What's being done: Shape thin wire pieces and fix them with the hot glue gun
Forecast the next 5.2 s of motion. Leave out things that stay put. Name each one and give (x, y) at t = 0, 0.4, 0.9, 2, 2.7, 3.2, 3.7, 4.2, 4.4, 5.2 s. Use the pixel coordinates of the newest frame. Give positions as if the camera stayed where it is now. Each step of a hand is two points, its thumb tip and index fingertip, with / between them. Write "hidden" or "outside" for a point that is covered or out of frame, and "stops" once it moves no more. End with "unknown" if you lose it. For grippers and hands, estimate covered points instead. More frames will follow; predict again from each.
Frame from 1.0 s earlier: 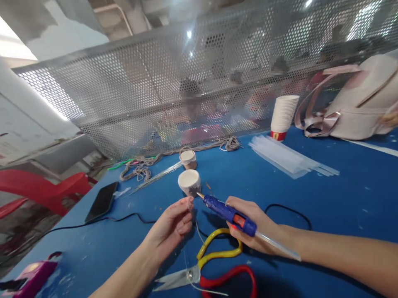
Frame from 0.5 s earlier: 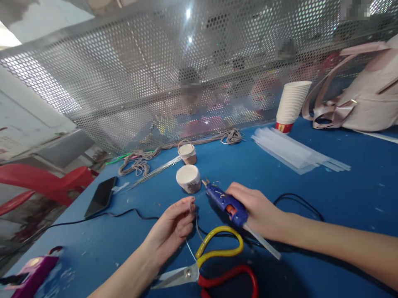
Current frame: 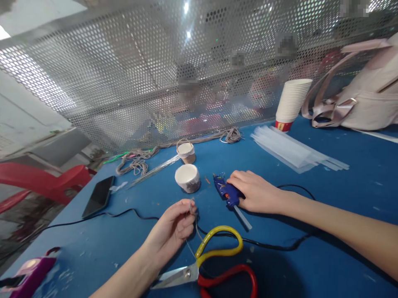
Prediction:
blue hot glue gun: (228, 192) (235, 192) (235, 192) (235, 192) (235, 192) (235, 192) (235, 192) (235, 192) (230, 197) (218, 205)
thin wire with grey twine: (193, 211) (197, 211) (197, 207) (199, 211) (201, 213) (201, 216) (194, 219) (192, 216) (196, 218) (197, 217)
left hand: (194, 206)/(191, 206) (199, 208)/(196, 212) (195, 209)/(194, 214) (199, 210)/(195, 216) (202, 211)/(201, 217) (204, 212)/(201, 216) (200, 209)/(196, 220) (199, 207)/(196, 217) (202, 209)/(200, 218) (195, 207)/(195, 213)
right hand: (238, 196)/(229, 191) (221, 203)/(218, 202) (204, 215)/(206, 217) (205, 221)/(207, 222) (205, 222)/(208, 225) (207, 231)/(208, 224) (211, 292)/(209, 290) (248, 198)/(234, 193) (245, 198)/(235, 193) (203, 223)/(207, 219)

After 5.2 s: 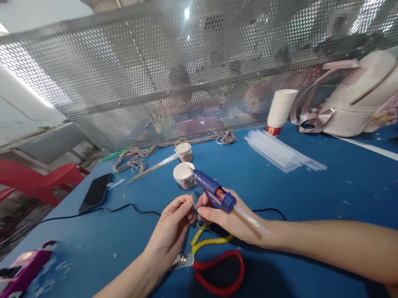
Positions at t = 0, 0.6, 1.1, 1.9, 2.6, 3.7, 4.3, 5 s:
blue hot glue gun: (213, 190) (212, 201) (209, 210) (227, 206) (225, 212) (224, 218) stops
left hand: (193, 199)/(192, 205) (196, 203)/(192, 204) (197, 204)/(195, 211) (195, 201)/(197, 204) (195, 202)/(196, 207) (197, 204)/(197, 207) (197, 205)/(197, 209) (200, 208)/(198, 211)
right hand: (200, 212)/(203, 209) (202, 218)/(202, 213) (201, 228)/(199, 219) (227, 220)/(232, 221) (224, 227)/(231, 226) (226, 230)/(233, 228) (226, 227)/(234, 225) (228, 230)/(236, 229)

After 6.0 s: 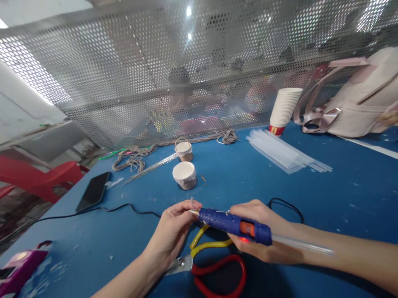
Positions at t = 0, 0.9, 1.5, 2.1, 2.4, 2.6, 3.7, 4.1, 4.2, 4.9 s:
blue hot glue gun: (234, 225) (229, 186) (244, 168) (247, 172) (241, 173) stops
right hand: (235, 240)/(243, 237) (243, 191)/(237, 189) (245, 174)/(245, 180) (261, 180)/(266, 179) (223, 219)/(221, 218) (204, 224)/(204, 216) (203, 211)/(205, 213) (202, 207)/(205, 212) (202, 207)/(205, 211) (198, 202)/(201, 206)

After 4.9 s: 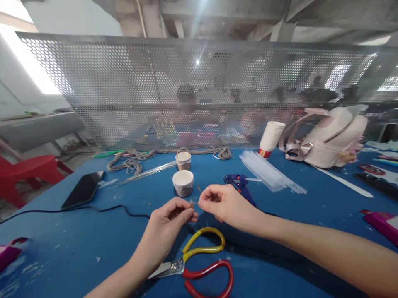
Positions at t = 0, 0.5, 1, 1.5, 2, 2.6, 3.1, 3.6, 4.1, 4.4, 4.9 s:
thin wire with grey twine: (193, 204) (192, 202) (192, 203) (193, 205) (196, 210) (197, 211) (196, 216) (199, 217) (199, 211) stops
left hand: (196, 209)/(193, 213) (195, 208)/(193, 211) (195, 210)/(193, 213) (197, 212)/(195, 216) (199, 216)/(196, 220) (201, 218)/(198, 222) (205, 228)/(204, 227) (204, 222)/(202, 219) (200, 214)/(198, 209) (197, 214)/(195, 208) (198, 212)/(197, 209)
right hand: (199, 205)/(202, 209) (197, 203)/(200, 205) (196, 202)/(199, 205) (194, 203)/(196, 205) (191, 209)/(194, 207) (192, 210)/(195, 207) (195, 214)/(194, 214) (200, 215)/(201, 217) (203, 216)/(205, 218) (204, 215)/(206, 218) (202, 213)/(204, 216)

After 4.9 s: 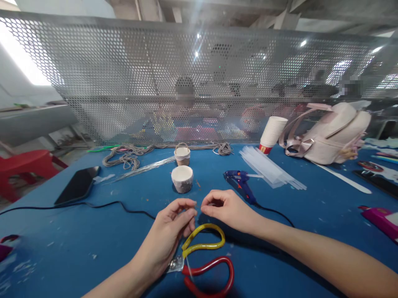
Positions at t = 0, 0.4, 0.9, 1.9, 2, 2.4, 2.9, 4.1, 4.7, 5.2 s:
thin wire with grey twine: (196, 209) (194, 213) (192, 215) (193, 208) (193, 207) (193, 208) (195, 208) (204, 215) (200, 210) (200, 220)
left hand: (197, 209)/(196, 206) (193, 207)/(191, 212) (193, 205)/(192, 215) (197, 208)/(188, 209) (197, 207)/(187, 212) (198, 209)/(189, 217) (200, 209)/(191, 219) (199, 210)/(201, 217) (197, 224)/(197, 229) (178, 292)/(190, 286)
right hand: (202, 210)/(203, 213) (200, 213)/(202, 217) (196, 221)/(199, 225) (197, 216)/(199, 220) (197, 216)/(199, 220) (198, 215)/(200, 219) (199, 215)/(200, 219) (203, 206)/(202, 207) (207, 193)/(210, 197) (206, 194)/(211, 195)

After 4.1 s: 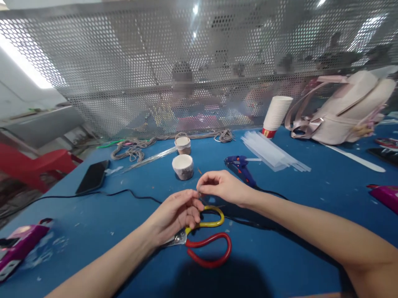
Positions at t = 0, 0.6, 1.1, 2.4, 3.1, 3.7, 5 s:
thin wire with grey twine: (201, 199) (196, 194) (197, 202) (189, 197) (192, 212) (195, 222) (187, 186)
left hand: (196, 194)/(199, 201) (194, 206)/(195, 211) (179, 260)/(190, 257) (173, 245)/(178, 246) (174, 252)/(178, 258) (180, 266)/(181, 285) (151, 190)/(156, 188)
right hand: (200, 191)/(199, 191) (202, 179)/(206, 182) (203, 180)/(207, 180) (195, 208)/(194, 199) (189, 198)/(199, 201) (188, 217)/(198, 215) (177, 208)/(186, 209)

